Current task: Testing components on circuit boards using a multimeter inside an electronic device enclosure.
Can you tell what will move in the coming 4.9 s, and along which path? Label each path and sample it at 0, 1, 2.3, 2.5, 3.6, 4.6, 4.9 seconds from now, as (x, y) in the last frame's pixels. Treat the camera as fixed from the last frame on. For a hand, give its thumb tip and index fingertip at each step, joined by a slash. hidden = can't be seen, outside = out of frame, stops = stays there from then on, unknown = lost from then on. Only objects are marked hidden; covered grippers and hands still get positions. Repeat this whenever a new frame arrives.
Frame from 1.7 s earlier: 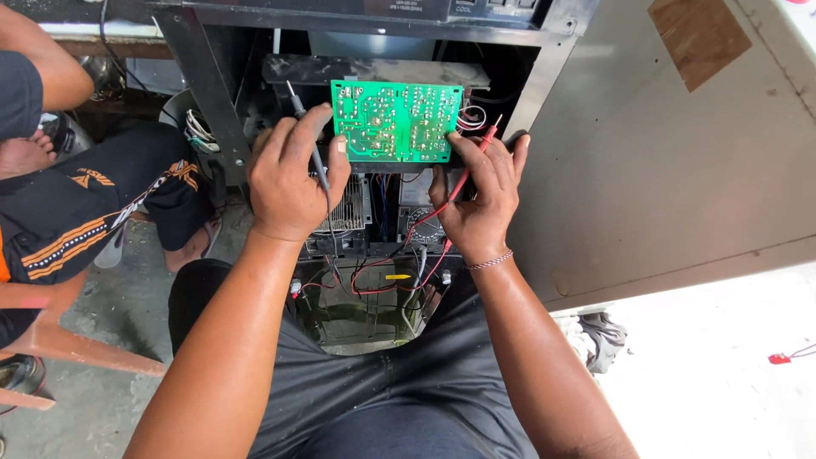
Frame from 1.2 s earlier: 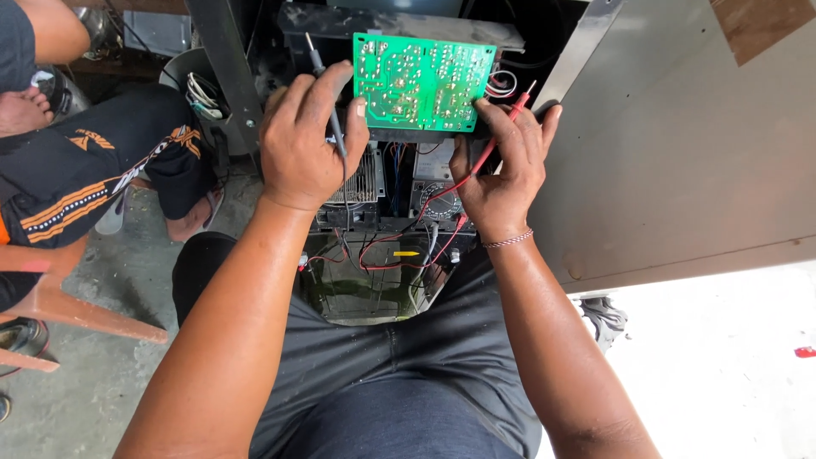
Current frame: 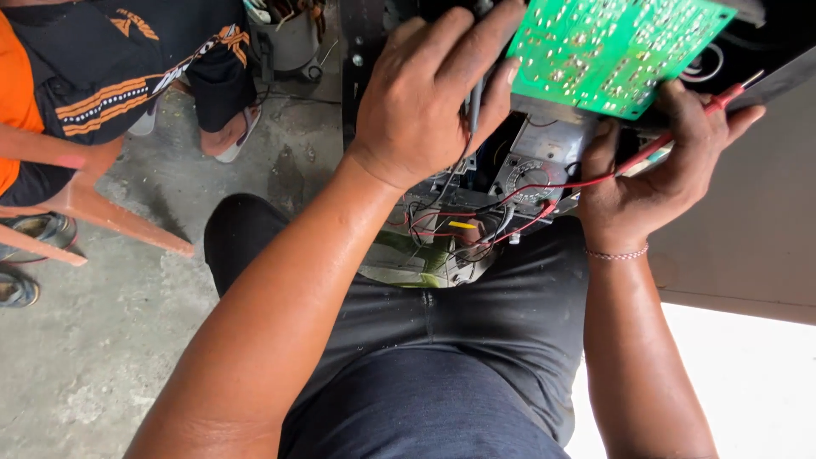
green and yellow circuit board: (612, 51) (595, 53) (600, 49) (600, 45) (597, 45) (608, 39) (618, 34)
red multimeter probe: (689, 124) (678, 130) (688, 124) (689, 120) (686, 121) (710, 122) (721, 118)
gray multimeter probe: (478, 77) (474, 62) (476, 59) (475, 57) (474, 51) (466, 52) (482, 39)
left hand: (514, 61)/(519, 7) (511, 61)/(509, 15) (514, 59)/(520, 9) (511, 60)/(520, 11) (513, 53)/(519, 10) (513, 57)/(511, 4) (538, 53)/outside
right hand: (615, 119)/(660, 88) (616, 123)/(658, 96) (610, 114)/(663, 88) (607, 114)/(658, 89) (609, 113)/(661, 87) (634, 119)/(678, 89) (628, 116)/(691, 83)

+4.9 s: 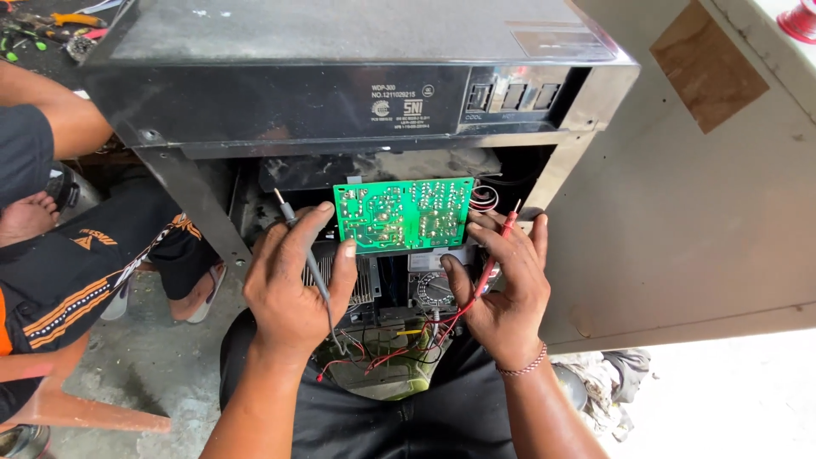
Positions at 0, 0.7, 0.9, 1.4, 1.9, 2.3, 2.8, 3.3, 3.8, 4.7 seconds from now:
green and yellow circuit board: (403, 215) (405, 218) (405, 218) (407, 221) (408, 221) (428, 296) (451, 355) (471, 351) (456, 338) (445, 336)
red multimeter probe: (498, 246) (493, 237) (494, 237) (500, 240) (503, 232) (515, 290) (519, 314) (530, 289) (528, 305) (500, 362)
gray multimeter probe: (305, 249) (316, 243) (313, 239) (311, 243) (305, 238) (323, 341) (355, 401) (377, 374) (385, 379) (378, 386)
left hand: (351, 243)/(333, 210) (354, 225)/(340, 204) (353, 225)/(339, 204) (355, 233)/(340, 212) (348, 230)/(334, 204) (376, 329)/(351, 312) (398, 403)/(385, 375) (420, 370)/(398, 334) (424, 379)/(413, 347) (434, 406)/(414, 355)
right hand: (442, 256)/(468, 229) (442, 246)/(470, 215) (442, 245)/(470, 214) (451, 249)/(482, 211) (457, 247)/(486, 207) (466, 304)/(500, 255) (479, 337)/(502, 315) (488, 317)/(515, 313) (493, 313)/(515, 293) (469, 387)/(491, 368)

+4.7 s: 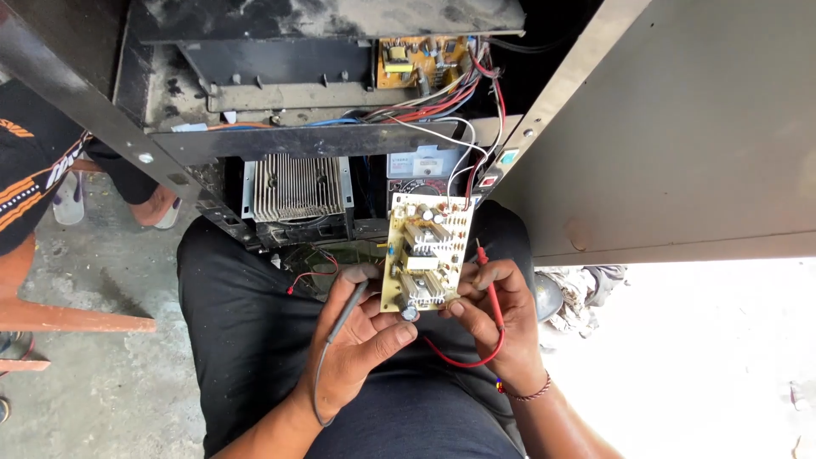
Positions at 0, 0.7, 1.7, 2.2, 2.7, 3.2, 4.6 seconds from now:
red multimeter probe: (490, 283) (500, 286) (507, 273) (496, 245) (489, 239) stops
gray multimeter probe: (347, 310) (358, 314) (351, 306) (363, 301) (360, 297) (358, 298) (354, 304)
left hand: (411, 332)/(390, 275) (428, 327)/(400, 281) (410, 303)/(386, 265) (422, 299)/(396, 266) (416, 290)/(397, 257) (414, 291)/(393, 260) (412, 298)/(394, 265)
right hand: (453, 309)/(479, 289) (462, 302)/(486, 288) (463, 296)/(484, 268) (448, 275)/(476, 237) (436, 268)/(471, 231) (435, 266)/(468, 231) (446, 271)/(473, 227)

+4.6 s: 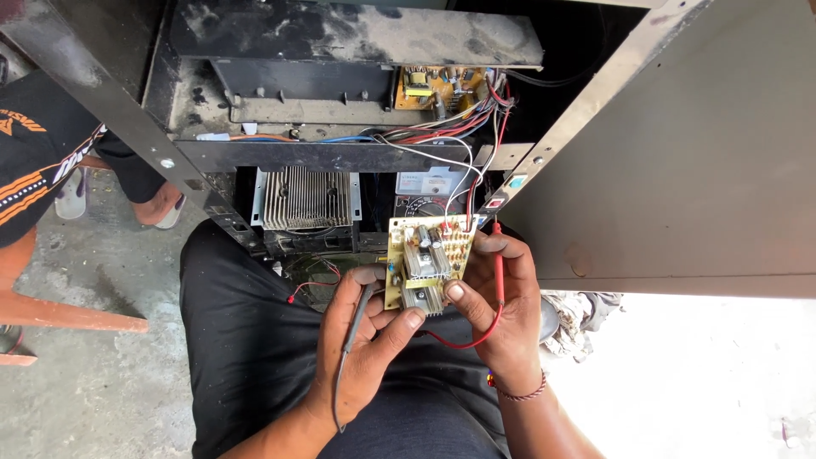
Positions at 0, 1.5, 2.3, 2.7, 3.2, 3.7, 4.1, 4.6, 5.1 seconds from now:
green and yellow circuit board: (428, 263) (447, 269) stops
red multimeter probe: (498, 261) (502, 283) (502, 285) (502, 286) (506, 289) stops
gray multimeter probe: (358, 317) (243, 288) (403, 248) (404, 243) (385, 245) (384, 245) (386, 235) (429, 225) (427, 207)
left hand: (417, 314)/(400, 281) (297, 271)/(270, 265) (428, 254)/(426, 243) (428, 250)/(424, 242) (421, 256)/(429, 244) (420, 250)/(429, 253) (419, 243)/(425, 236) (453, 244)/(449, 227) (446, 241)/(410, 196)
right hand: (452, 290)/(480, 248) (470, 276)/(472, 255) stops

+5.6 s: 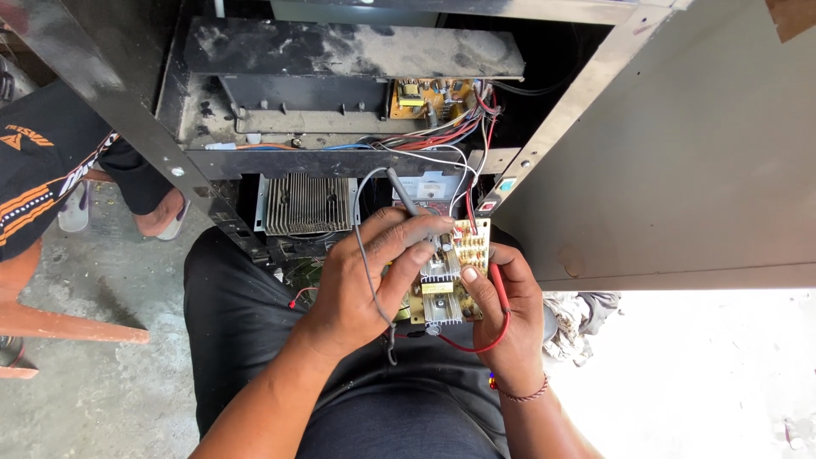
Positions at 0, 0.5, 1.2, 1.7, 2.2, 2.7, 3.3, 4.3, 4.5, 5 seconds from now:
red multimeter probe: (500, 288) (500, 285) (596, 288) (522, 304) (512, 301) (505, 303) (508, 306) (502, 309) (520, 308) (512, 307)
gray multimeter probe: (407, 201) (406, 198) (389, 191) (384, 199) (385, 201) (381, 208) (376, 212) (374, 217) stops
left hand: (424, 247)/(449, 220) (447, 285)/(446, 212) (439, 274)/(435, 208) (442, 273)/(433, 210) (444, 273)/(435, 213) (441, 277)/(430, 220) (442, 278)/(425, 219) (439, 279)/(422, 225) stops
right hand: (467, 271)/(470, 255) (466, 270)/(469, 254) (592, 290)/(595, 243) (496, 296)/(497, 274) (485, 289)/(488, 276) (478, 290)/(478, 280) (482, 293)/(482, 285) (476, 295)/(474, 283) (492, 295)/(493, 286) (486, 292)/(485, 284)

